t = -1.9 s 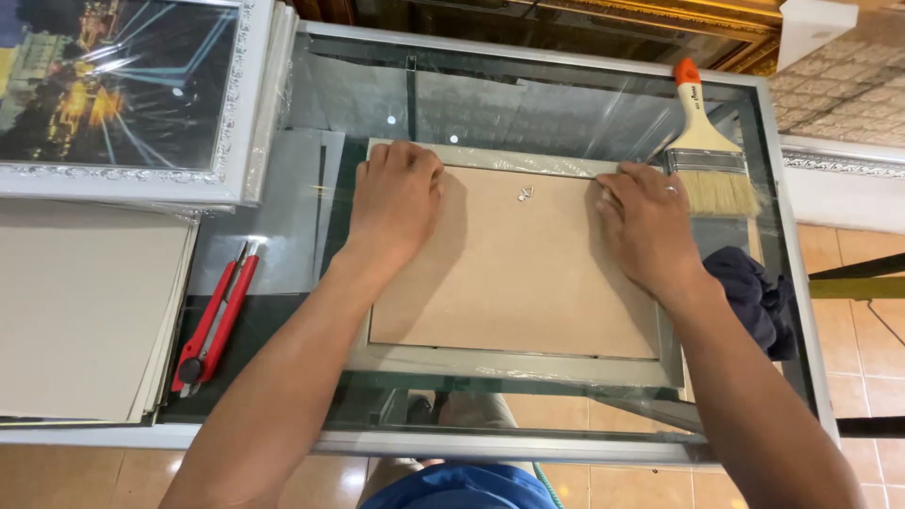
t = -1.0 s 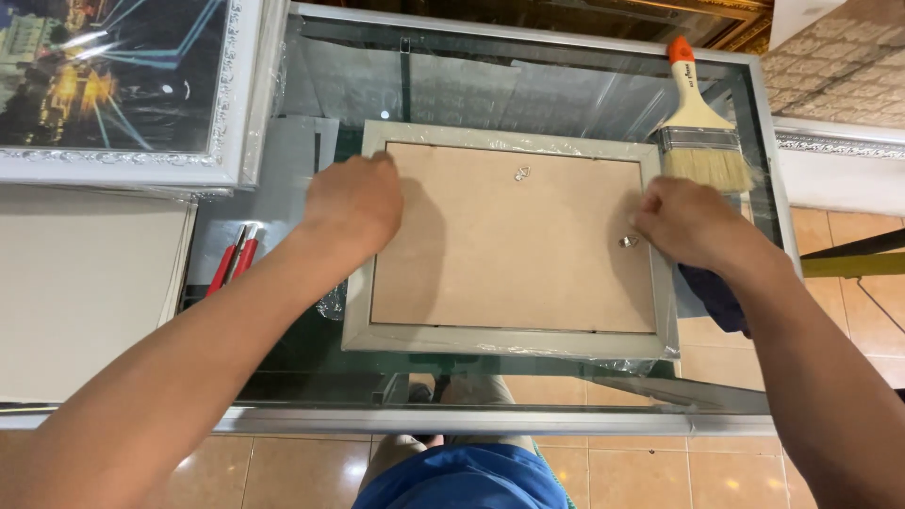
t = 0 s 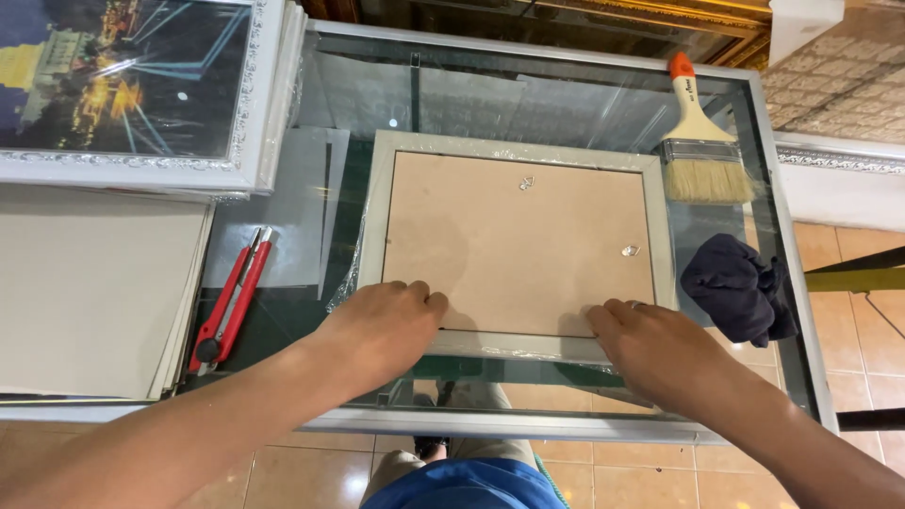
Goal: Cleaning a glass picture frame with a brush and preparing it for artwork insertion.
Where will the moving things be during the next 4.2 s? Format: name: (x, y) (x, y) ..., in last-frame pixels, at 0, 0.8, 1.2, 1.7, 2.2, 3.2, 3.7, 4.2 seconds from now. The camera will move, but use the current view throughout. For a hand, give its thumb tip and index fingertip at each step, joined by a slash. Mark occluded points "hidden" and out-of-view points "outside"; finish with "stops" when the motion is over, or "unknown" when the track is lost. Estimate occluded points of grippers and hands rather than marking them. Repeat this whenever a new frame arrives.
white picture frame with red tulip print: (519, 245) (499, 214) (500, 230) (507, 237) (507, 253) (525, 206) (577, 174) (564, 166)
left hand: (413, 311)/(417, 319) (415, 332)/(412, 330) (365, 255)/(346, 262) (374, 254)/(365, 260) (431, 160)/(430, 175) (392, 195)/(337, 171) (370, 145)/(345, 179) (322, 129)/(326, 178)
right hand: (623, 339)/(604, 333) (622, 351)/(604, 358) (642, 269)/(646, 287) (642, 263)/(648, 266) (608, 177)/(603, 174) (651, 225)/(680, 188) (803, 250)/(810, 153) (784, 211)/(745, 171)

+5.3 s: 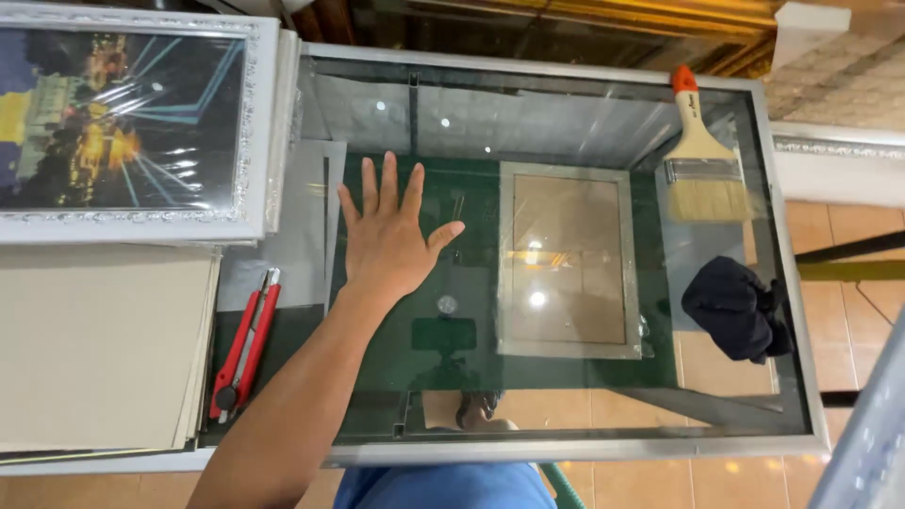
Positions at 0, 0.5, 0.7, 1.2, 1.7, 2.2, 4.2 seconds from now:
white picture frame with red tulip print: hidden hidden hidden (590, 346) (579, 252) (613, 398) (613, 398)

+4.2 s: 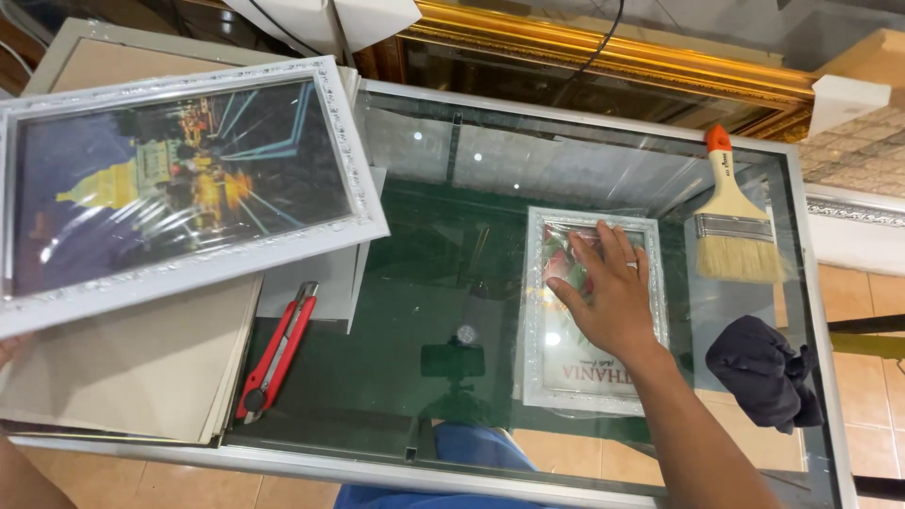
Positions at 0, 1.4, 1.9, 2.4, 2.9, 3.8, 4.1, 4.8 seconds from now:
white picture frame with night city print: hidden (572, 243) (536, 282) (528, 270) (531, 310) stops
red utility knife: (277, 353) (277, 353) (277, 353) (277, 353) (277, 353) (283, 309) (285, 294) (303, 300)
right hand: (550, 282)/(572, 236) (715, 318)/(723, 281) (660, 292)/(649, 254) (697, 269)/(678, 255) (664, 299)/(676, 282) (653, 282)/(656, 268) (582, 324)/(578, 306) (578, 326)/(571, 306)

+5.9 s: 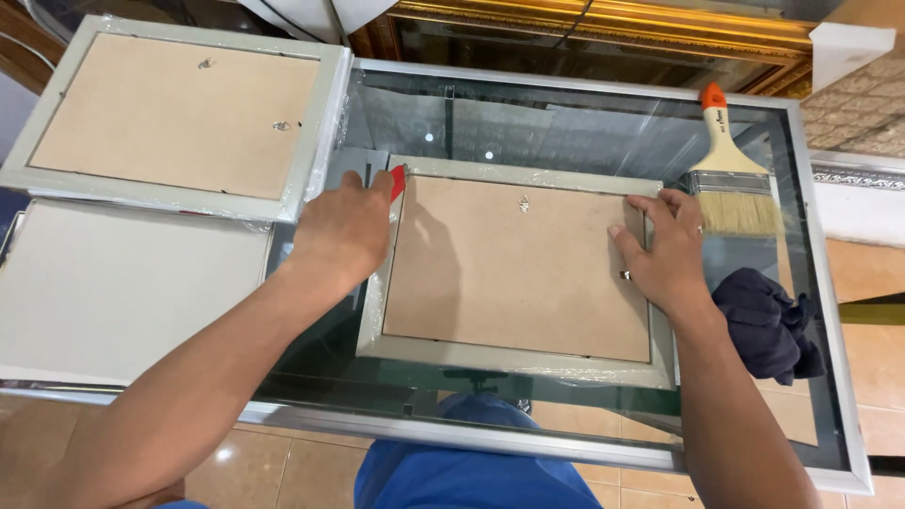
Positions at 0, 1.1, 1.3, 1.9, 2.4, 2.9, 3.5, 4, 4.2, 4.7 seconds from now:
red utility knife: (394, 184) (384, 241) (383, 286) (504, 224) (618, 189) (384, 173) (593, 211) (630, 307) (627, 354) (410, 334)
left hand: (365, 214)/(379, 189) (342, 269)/(369, 253) (335, 328)/(359, 299) (448, 233)/(477, 231) (578, 180)/(576, 198) (337, 173)/(366, 177) (576, 234)/(591, 214) (598, 334)/(604, 329) (585, 365)/(591, 371) (392, 304)/(393, 323)
right hand: (614, 232)/(630, 200) (615, 232)/(630, 201) (626, 233)/(632, 203) (647, 237)/(654, 189) (651, 245)/(652, 195) (648, 242)/(651, 195) (674, 200)/(648, 191) (669, 199)/(652, 187) (663, 202)/(651, 189) (656, 201)/(647, 188)

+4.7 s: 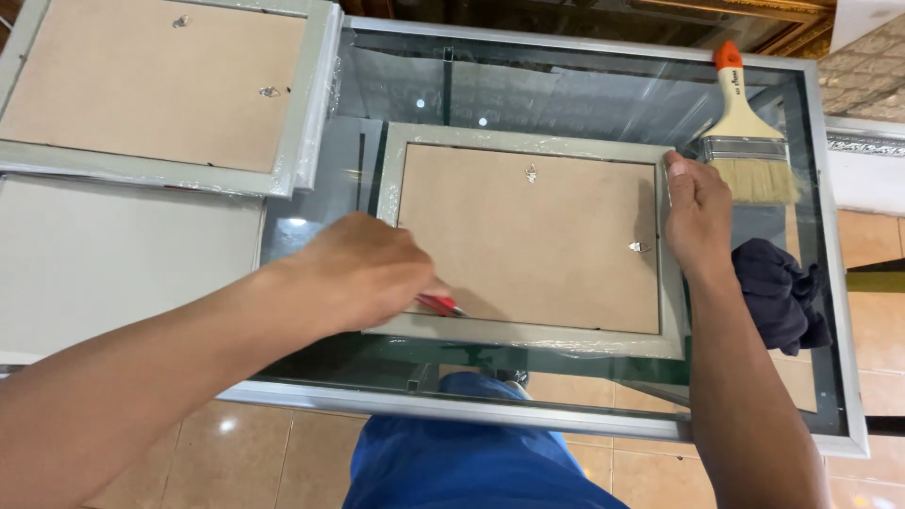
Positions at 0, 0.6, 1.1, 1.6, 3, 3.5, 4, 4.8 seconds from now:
red utility knife: (437, 303) (588, 198) (641, 164) (391, 144) (632, 170) (658, 329) (498, 308) (629, 167)
left hand: (405, 276)/(406, 296) (537, 185)/(573, 195) (614, 146)/(607, 164) (345, 145)/(352, 158) (603, 195)/(601, 203) (623, 333)/(613, 340) (481, 275)/(461, 298) (597, 150)/(583, 168)
right hand: (676, 167)/(666, 154) (682, 164)/(670, 153) (681, 167)/(666, 157) (675, 167)/(665, 156) (697, 158)/(668, 154) (699, 156)/(671, 151) (693, 158)/(665, 151) (694, 162)/(668, 158)

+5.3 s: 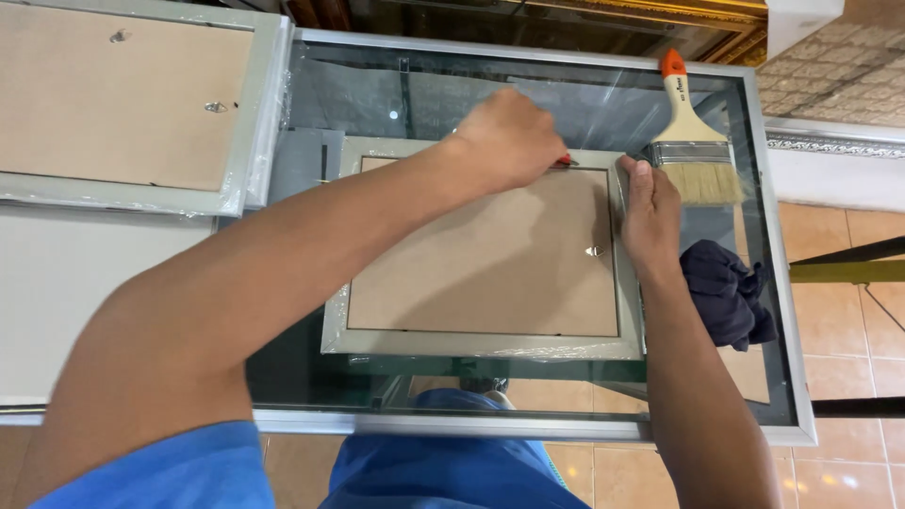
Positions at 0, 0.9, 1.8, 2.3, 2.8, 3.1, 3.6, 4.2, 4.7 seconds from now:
red utility knife: (564, 160) hidden (591, 180) (612, 325) (280, 269) (245, 284) (204, 268) stops
left hand: (534, 153)/(520, 157) (324, 235)/(325, 250) (562, 203)/(559, 205) (572, 341)/(568, 339) (287, 290)/(270, 272) (264, 293)/(237, 268) (395, 160)/(396, 151) (399, 165)/(402, 168) (342, 236)/(337, 243)
right hand: (641, 168)/(623, 167) (640, 160)/(619, 153) (643, 160)/(615, 158) (644, 160)/(620, 156) (635, 167)/(621, 160) (621, 178)/(622, 160) (564, 170)/(570, 162) (575, 182)/(571, 181) (606, 253)/(611, 240)

